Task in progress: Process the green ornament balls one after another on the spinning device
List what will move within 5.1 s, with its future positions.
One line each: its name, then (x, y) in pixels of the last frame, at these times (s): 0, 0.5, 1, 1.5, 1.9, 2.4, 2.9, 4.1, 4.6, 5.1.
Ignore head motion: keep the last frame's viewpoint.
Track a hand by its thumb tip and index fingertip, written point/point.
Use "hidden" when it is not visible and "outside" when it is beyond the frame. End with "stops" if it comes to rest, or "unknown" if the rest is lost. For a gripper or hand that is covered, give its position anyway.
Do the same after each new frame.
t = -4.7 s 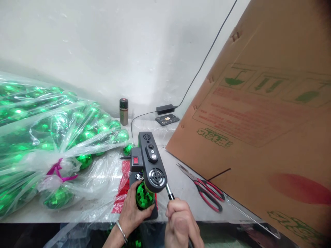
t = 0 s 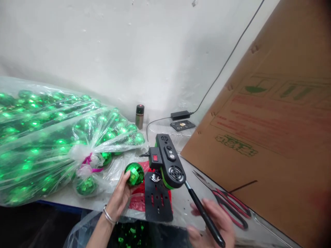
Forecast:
green faceted ornament ball: (134, 175) (152, 192) (155, 194) (159, 196) stops
black-handled lever of the spinning device: (205, 216) (205, 215) (207, 216) (204, 212) (204, 215) (199, 220) (198, 220) (197, 219) (196, 220) (199, 209)
left hand: (132, 168)/(134, 168) (155, 196)/(143, 181) (157, 201)/(145, 182) (161, 203)/(153, 183) (164, 206)/(154, 184) stops

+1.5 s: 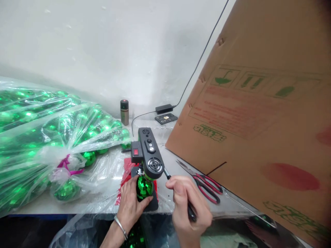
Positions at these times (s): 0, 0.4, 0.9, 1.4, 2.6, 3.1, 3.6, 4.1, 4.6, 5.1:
green faceted ornament ball: (145, 187) (146, 188) (146, 188) (147, 189) (148, 189) (148, 189) (148, 187) (139, 221) (140, 182) (140, 182)
green faceted ornament ball: (126, 144) (126, 144) (126, 144) (126, 144) (126, 144) (126, 144) (126, 144) (126, 144) (121, 151) (117, 157)
black-handled lever of the spinning device: (181, 196) (181, 198) (178, 203) (178, 203) (177, 203) (177, 204) (178, 194) (178, 200) stops
left hand: (148, 194)/(141, 177) (151, 196)/(142, 177) (151, 197)/(142, 177) (152, 197)/(142, 178) (151, 196)/(142, 178) (151, 197)/(142, 178) (151, 199)/(143, 178) (139, 224)/(133, 207) unknown
right hand: (176, 182)/(167, 193) (176, 186)/(164, 193) (176, 194)/(166, 211) (174, 195)/(165, 212) (174, 195)/(165, 212) (174, 196)/(165, 211) (179, 183)/(169, 207) (177, 186)/(167, 211) unknown

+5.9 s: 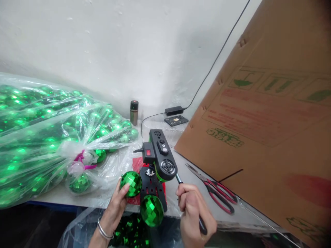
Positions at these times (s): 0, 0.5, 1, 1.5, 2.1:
green faceted ornament ball: (131, 185) (126, 179) (143, 185) (155, 187) (156, 188)
left hand: (128, 181)/(130, 176) (121, 177)/(125, 176) (148, 192)/(136, 174) (153, 197)/(148, 175) (159, 198)/(151, 177)

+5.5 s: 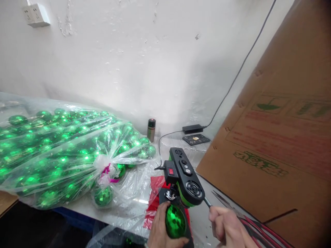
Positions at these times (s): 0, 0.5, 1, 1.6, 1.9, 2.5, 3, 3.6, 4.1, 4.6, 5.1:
green faceted ornament ball: (119, 170) (121, 169) (140, 184) (146, 203) (153, 212) (163, 210) (174, 217) (175, 218) stops
black-handled lever of the spinning device: hidden hidden (224, 235) (229, 237) (227, 237) (230, 232) (231, 234) (229, 236) (224, 239) (224, 242) (224, 242)
left hand: outside/(170, 206) (129, 165)/(129, 161) (144, 186)/(135, 173) (152, 210)/(138, 183) (155, 223)/(150, 198) (167, 214)/(157, 196) (174, 228)/(167, 201) (180, 234)/(169, 202) stops

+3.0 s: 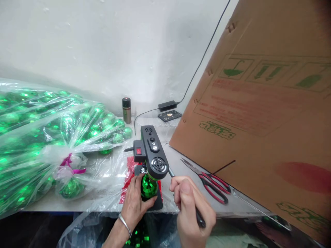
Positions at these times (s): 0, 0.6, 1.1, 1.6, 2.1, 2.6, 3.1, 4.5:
black-handled lever of the spinning device: (186, 198) (185, 199) (181, 202) stops
right hand: (184, 181)/(174, 207) (185, 184)/(175, 209) (183, 191)/(170, 212) (181, 192)/(171, 213) (181, 193)/(170, 213) (179, 195)/(170, 214) (184, 192)/(171, 215) (181, 197)/(173, 215)

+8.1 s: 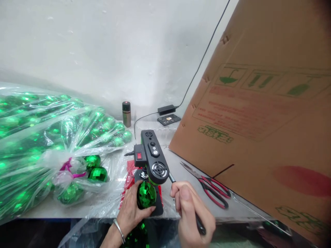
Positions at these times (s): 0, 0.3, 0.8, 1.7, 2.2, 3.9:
black-handled lever of the spinning device: (186, 203) (186, 204) (186, 205) (182, 209) (181, 209) (187, 200)
left hand: (149, 207)/(142, 182) (150, 203)/(143, 181) (154, 201)/(146, 179) (153, 200)/(145, 179) (153, 199)/(145, 179) (154, 203)/(144, 180)
right hand: (183, 187)/(175, 212) (183, 189)/(176, 212) (181, 192)/(174, 213) (182, 200)/(170, 218) (184, 201)/(171, 220) (186, 185)/(176, 213)

